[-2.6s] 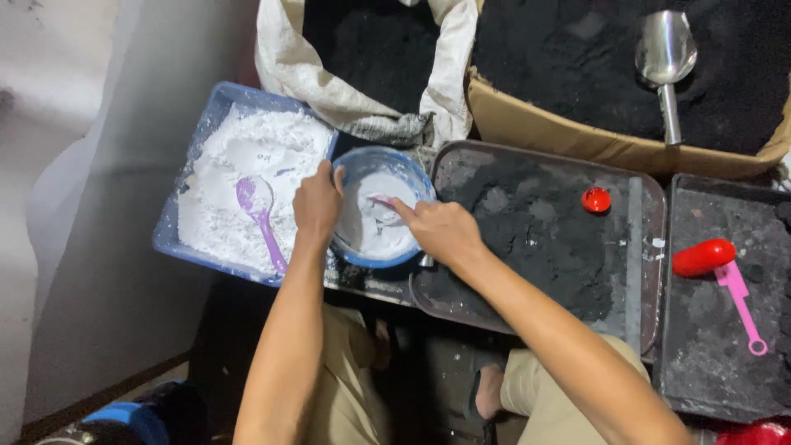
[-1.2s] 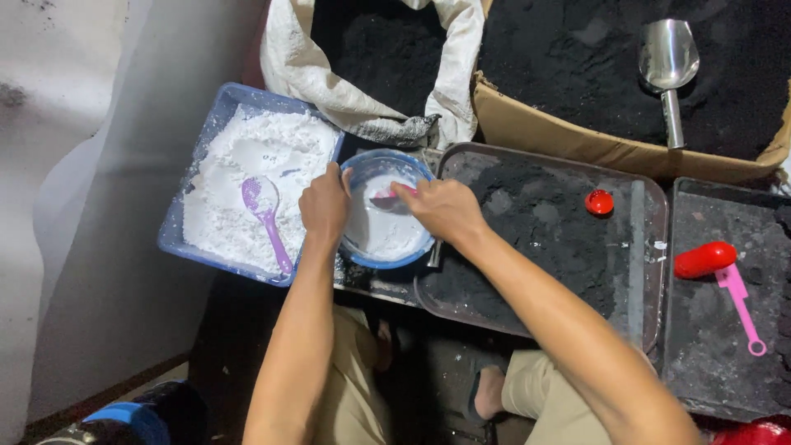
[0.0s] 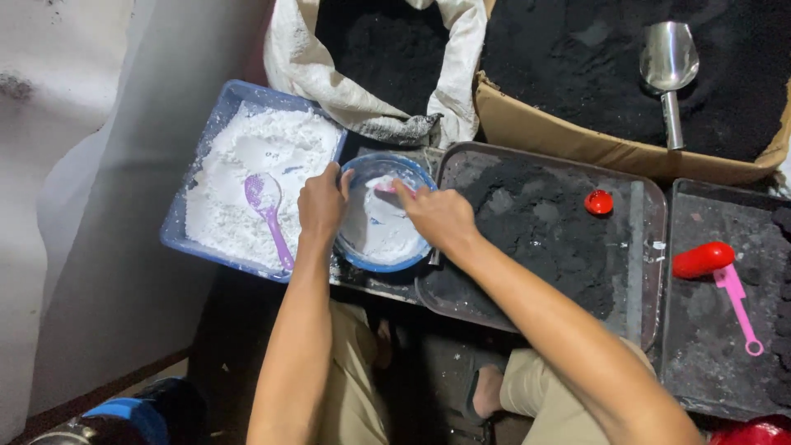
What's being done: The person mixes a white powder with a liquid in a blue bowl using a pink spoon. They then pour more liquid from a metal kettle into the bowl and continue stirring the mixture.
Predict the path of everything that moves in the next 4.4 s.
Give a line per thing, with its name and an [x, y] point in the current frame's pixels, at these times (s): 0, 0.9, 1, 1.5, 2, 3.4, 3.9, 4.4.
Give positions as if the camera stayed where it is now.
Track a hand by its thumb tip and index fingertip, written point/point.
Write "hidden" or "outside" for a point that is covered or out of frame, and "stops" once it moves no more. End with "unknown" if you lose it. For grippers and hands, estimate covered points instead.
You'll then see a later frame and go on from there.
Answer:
pink spoon: [389, 188] [390, 221] [396, 238] [391, 201] [392, 226] [404, 241] [394, 242] [377, 237]
left hand: [350, 172]/[341, 180] [348, 177]/[339, 180] [349, 177]/[339, 181] [348, 175]/[339, 179] [345, 176]/[337, 180] [338, 179]/[331, 190] stops
right hand: [420, 201]/[396, 185] [422, 227]/[400, 212] [426, 248]/[405, 233] [423, 212]/[404, 199] [420, 227]/[395, 215] [415, 255]/[413, 247] [402, 259]/[399, 250] [381, 253]/[383, 244]

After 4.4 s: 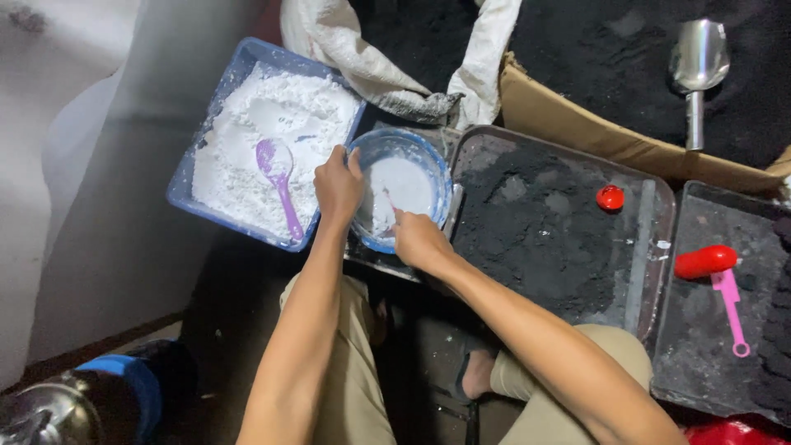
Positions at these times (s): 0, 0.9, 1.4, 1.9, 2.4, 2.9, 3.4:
pink spoon: [392, 213] [412, 193] [416, 171] [405, 194] [408, 199] [410, 193] [425, 198]
right hand: [395, 229]/[396, 220] [436, 211]/[414, 196] [436, 194]/[435, 168] [427, 221]/[420, 220] [430, 221]/[425, 214] [436, 188]/[440, 200] [443, 218]/[446, 224]

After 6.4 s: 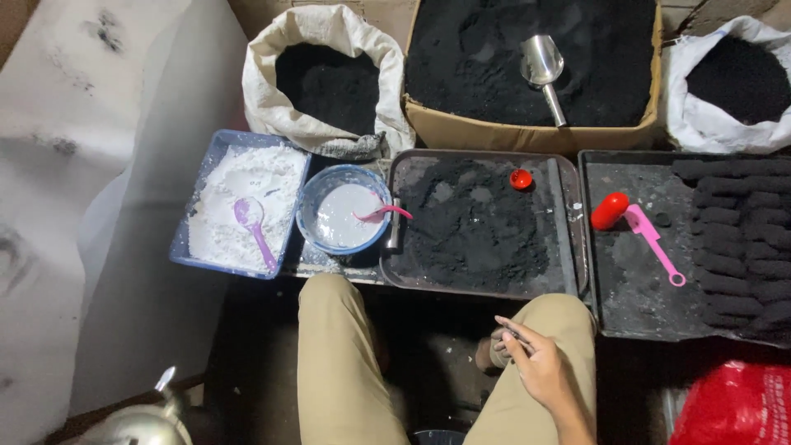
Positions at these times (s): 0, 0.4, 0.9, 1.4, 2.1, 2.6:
metal kettle: hidden [170, 355] [227, 281] [242, 261] [253, 244] [251, 261]

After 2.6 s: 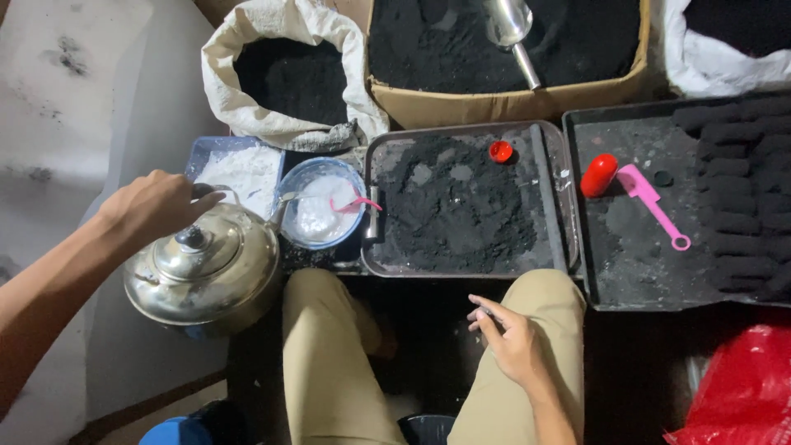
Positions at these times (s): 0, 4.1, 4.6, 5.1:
right hand: [480, 311]/[472, 295] [464, 187]/[466, 176] [450, 195]/[452, 182] [442, 222]/[442, 207]

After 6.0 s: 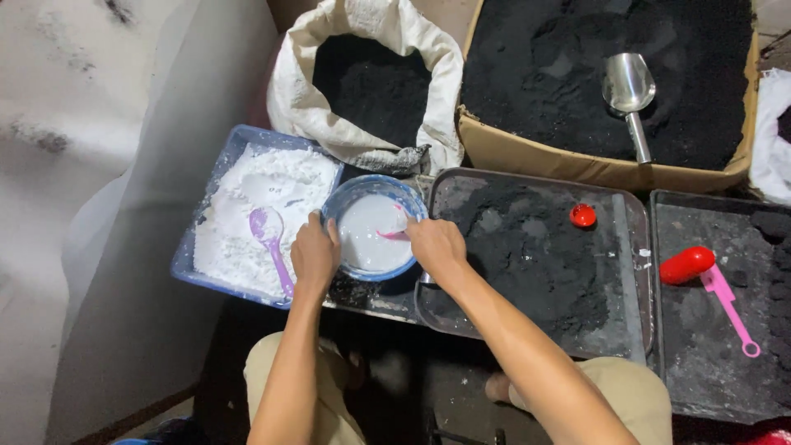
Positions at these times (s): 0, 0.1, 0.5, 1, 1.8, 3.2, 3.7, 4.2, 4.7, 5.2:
pink spoon: [398, 231] [395, 227] [397, 234] [385, 216] [414, 250] [385, 237] [379, 246] [384, 245] [377, 224] [401, 218]
right hand: [416, 231]/[415, 230] [416, 229]/[412, 228] [418, 227]/[422, 238] [404, 216]/[411, 227] [426, 261]/[430, 278] [399, 244]/[399, 240] [401, 251]/[385, 241] [413, 249]/[396, 240] [399, 236]/[387, 228] [411, 233]/[409, 218]

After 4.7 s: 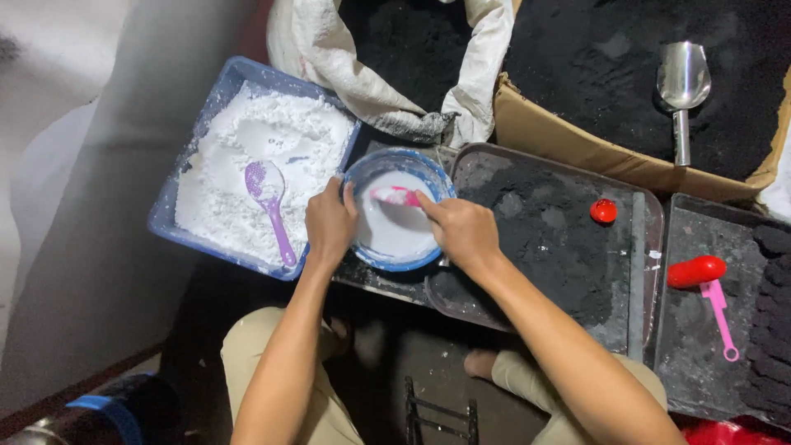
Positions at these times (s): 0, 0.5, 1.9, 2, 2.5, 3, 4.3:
pink spoon: [402, 197] [430, 194] [396, 209] [396, 215] [401, 189] [385, 214] [379, 243]
right hand: [432, 215]/[419, 204] [448, 214]/[448, 197] [414, 237]/[410, 238] [415, 243]/[409, 243] [407, 206]/[407, 213] [396, 241]/[394, 242] [403, 263]/[403, 265]

